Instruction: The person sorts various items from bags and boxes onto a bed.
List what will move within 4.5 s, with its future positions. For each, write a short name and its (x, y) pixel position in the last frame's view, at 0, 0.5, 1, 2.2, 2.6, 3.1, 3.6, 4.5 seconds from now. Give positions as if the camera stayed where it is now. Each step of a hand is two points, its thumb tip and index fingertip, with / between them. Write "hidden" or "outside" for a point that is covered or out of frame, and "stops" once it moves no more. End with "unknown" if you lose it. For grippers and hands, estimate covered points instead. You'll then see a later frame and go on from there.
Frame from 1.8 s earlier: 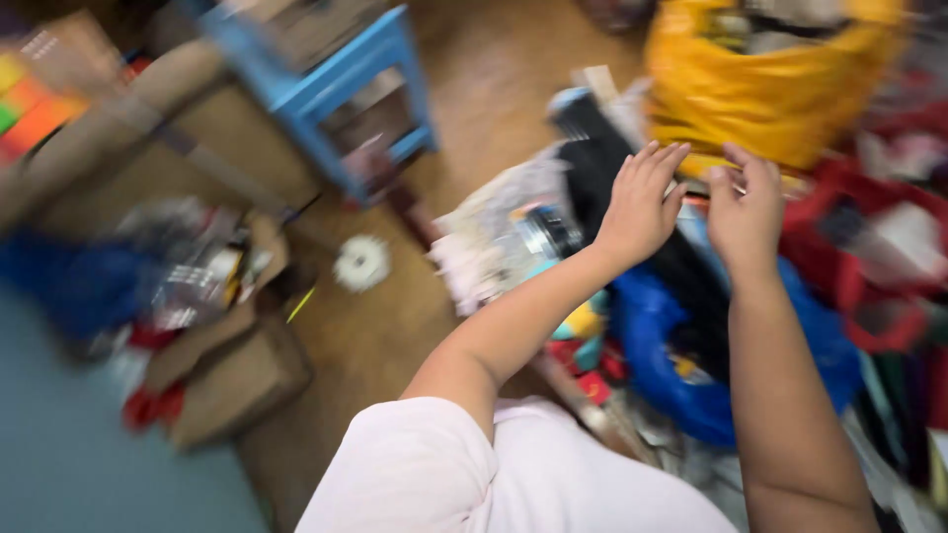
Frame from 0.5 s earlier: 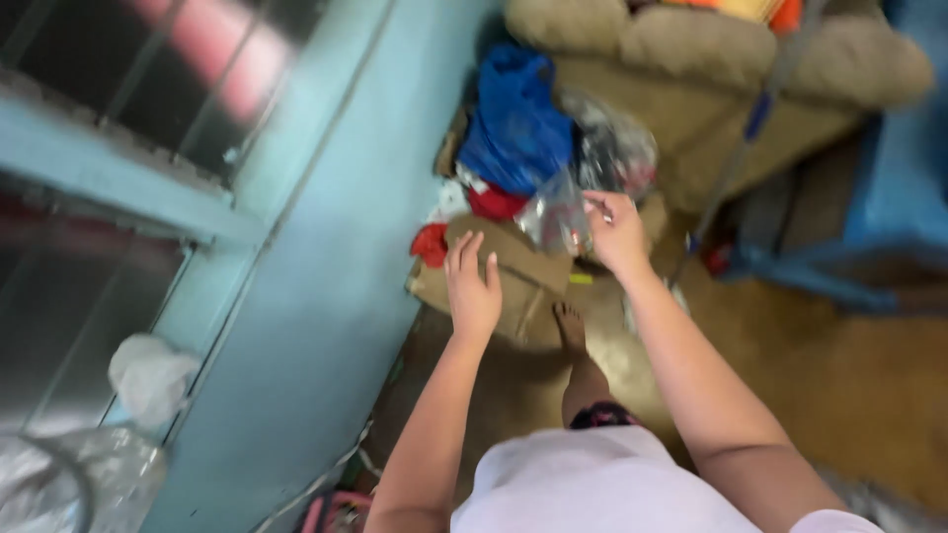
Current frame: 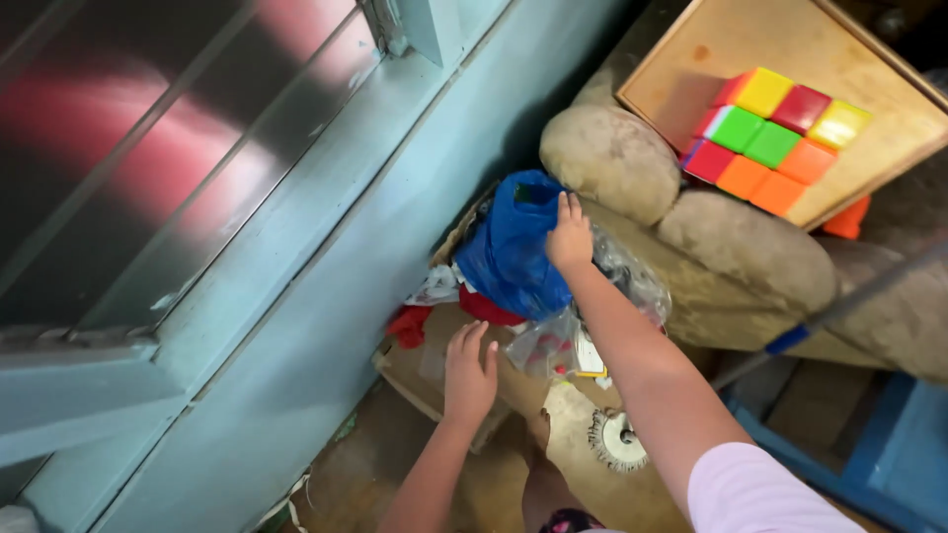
blue plastic bag of puzzle cubes: (515, 249) (516, 244) (535, 256) outside outside outside outside outside
left hand: (494, 343)/(485, 321) (484, 287)/(493, 295) (480, 288)/(483, 283) outside outside outside unknown
right hand: (552, 230)/(563, 194) (499, 313)/(487, 304) (600, 257)/(601, 248) outside outside outside outside outside

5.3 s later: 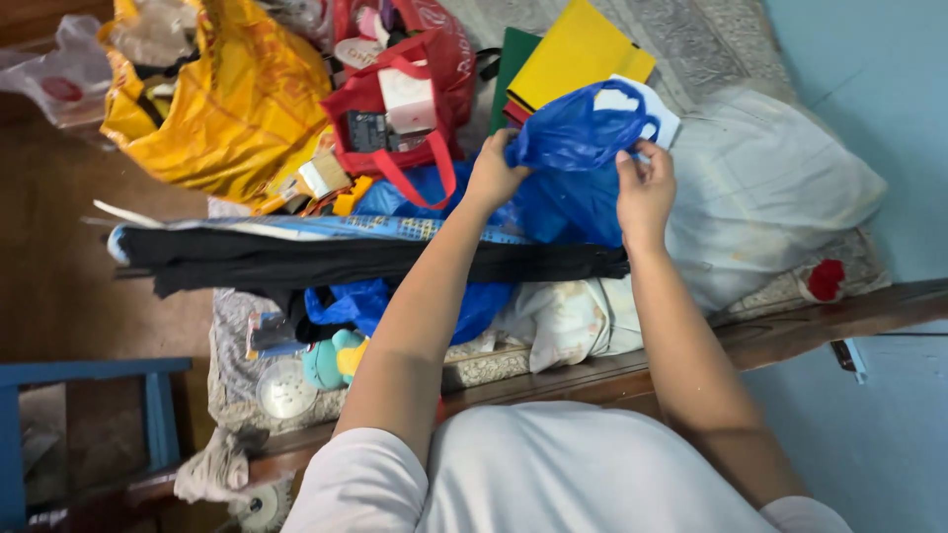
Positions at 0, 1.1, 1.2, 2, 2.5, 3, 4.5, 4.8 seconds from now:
left hand: (529, 173)/(510, 127) outside outside outside outside outside outside outside
right hand: (623, 154)/(633, 143) outside outside outside outside outside outside outside

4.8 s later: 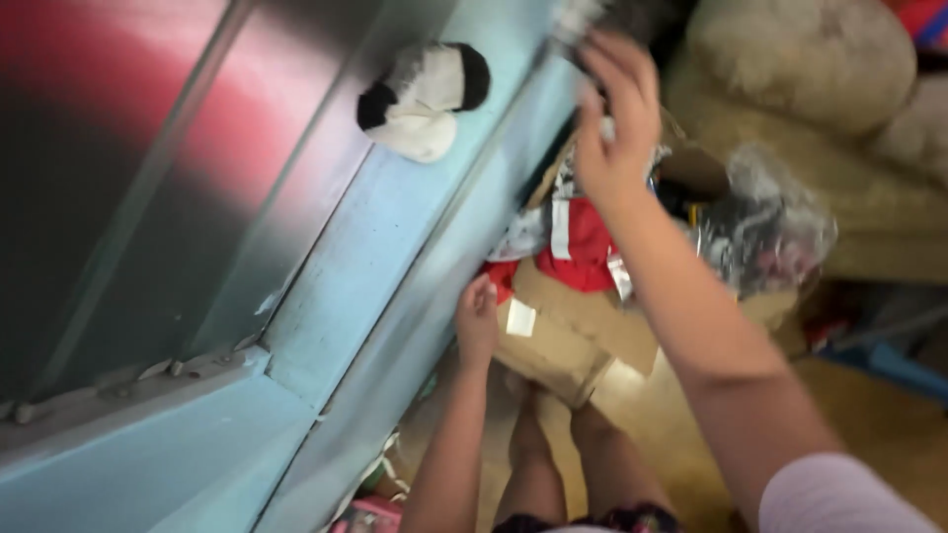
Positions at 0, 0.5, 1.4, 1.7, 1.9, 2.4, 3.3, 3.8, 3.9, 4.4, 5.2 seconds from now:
black and white socks: (592, 27) (541, 113) stops
red and white cloth: (560, 237) (560, 237) (491, 279) (500, 286) (511, 310) (515, 317) (515, 289) (528, 279) (521, 281) (529, 308) (543, 358)
red Isuzu cap: (587, 247) (587, 247) (583, 239) (563, 256) (550, 265) (546, 247) (546, 265) (566, 258) (561, 263) (512, 261) (590, 319)
clear zip bag with red item: (622, 274) (622, 274) (622, 274) (622, 274) (622, 274) (622, 274) (587, 267) (589, 304) (592, 295) (558, 274) (625, 352)
clear plastic bag of cables: (763, 230) (763, 230) (763, 230) (763, 230) (763, 230) (763, 230) (763, 230) (763, 230) (763, 230) (724, 247) (775, 419)
left hand: (491, 284)/(486, 275) (499, 283)/(495, 271) (510, 290)/(490, 287) (509, 299)/(472, 295) (494, 306)/(464, 287) (510, 291)/(505, 303) (540, 295)/(530, 287) (547, 280)/(555, 283) (558, 288)/(551, 280) (516, 282)/(510, 280) (581, 316)/(580, 308)
right hand: (584, 91)/(587, 54) (614, 95)/(611, 91) (568, 277)/(582, 251) (598, 285)/(609, 267) (581, 292)/(605, 273) (571, 277)/(552, 273) (639, 305)/(622, 295) (629, 293)/(625, 288) (628, 278)/(635, 268) (703, 238)/(717, 220) (865, 486)/(838, 455)

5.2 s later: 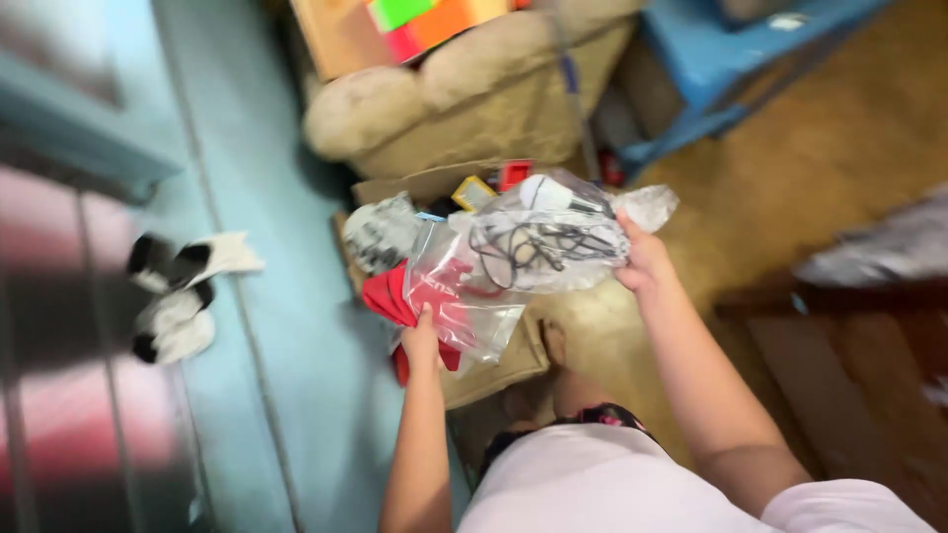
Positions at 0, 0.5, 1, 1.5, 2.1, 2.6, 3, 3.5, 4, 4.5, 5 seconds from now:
red Isuzu cap: (415, 299) (735, 250) outside outside outside outside stops
clear zip bag with red item: (459, 293) (780, 281) outside outside outside outside stops
clear plastic bag of cables: (555, 234) outside outside outside outside outside stops
left hand: (425, 305)/(428, 302) (706, 253)/(702, 244) outside outside outside outside outside (621, 482)/(602, 461) (473, 435)/(458, 428) (409, 371)/(380, 361) (393, 370)/(380, 341)
right hand: (619, 212)/(600, 214) outside outside outside outside outside outside (753, 402)/(755, 389) (534, 320)/(528, 310) (465, 295)/(462, 285) (413, 309)/(407, 287)

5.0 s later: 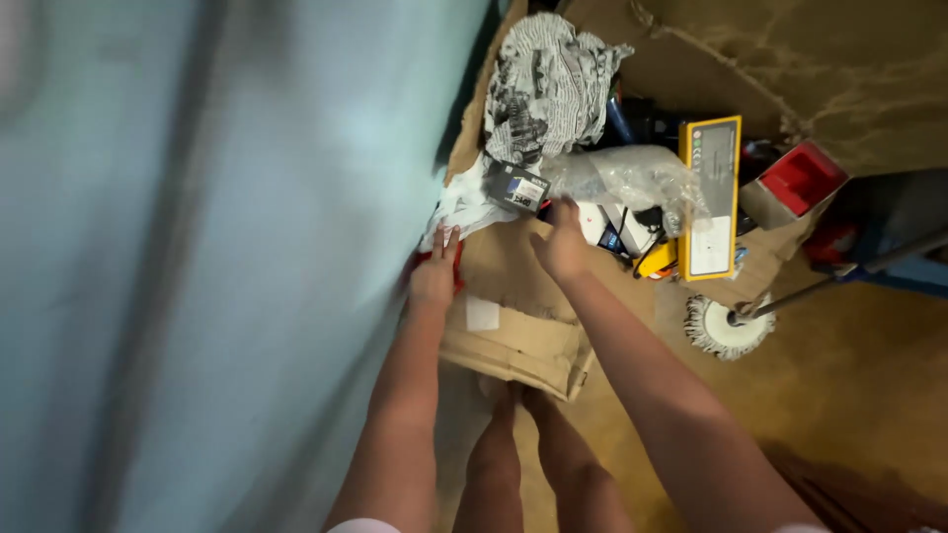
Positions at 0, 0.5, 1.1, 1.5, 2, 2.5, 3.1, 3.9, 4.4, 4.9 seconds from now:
crumpled red and white plastic bags: (452, 237) (461, 230) (525, 256) (741, 340) hidden hidden outside outside stops
small black box: (518, 188) (555, 220) (740, 335) outside outside outside outside outside outside outside
left hand: (442, 276)/(451, 226) (437, 249)/(439, 247) (475, 283)/(468, 267) (714, 388)/(714, 314) unknown
right hand: (532, 232)/(551, 197) (545, 242)/(579, 212) (714, 373)/(781, 338) outside outside outside outside outside outside outside

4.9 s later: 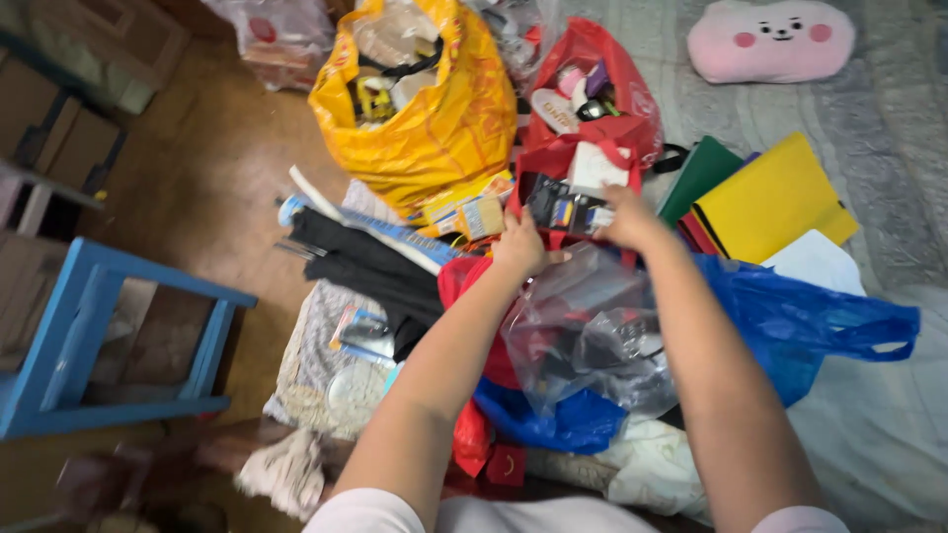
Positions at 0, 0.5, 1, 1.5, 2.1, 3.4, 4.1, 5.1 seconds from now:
left hand: (570, 259)/(513, 206) (373, 352)/(365, 314) outside outside outside outside outside outside
right hand: (598, 237)/(605, 187) (400, 310)/(387, 266) outside outside outside outside outside outside

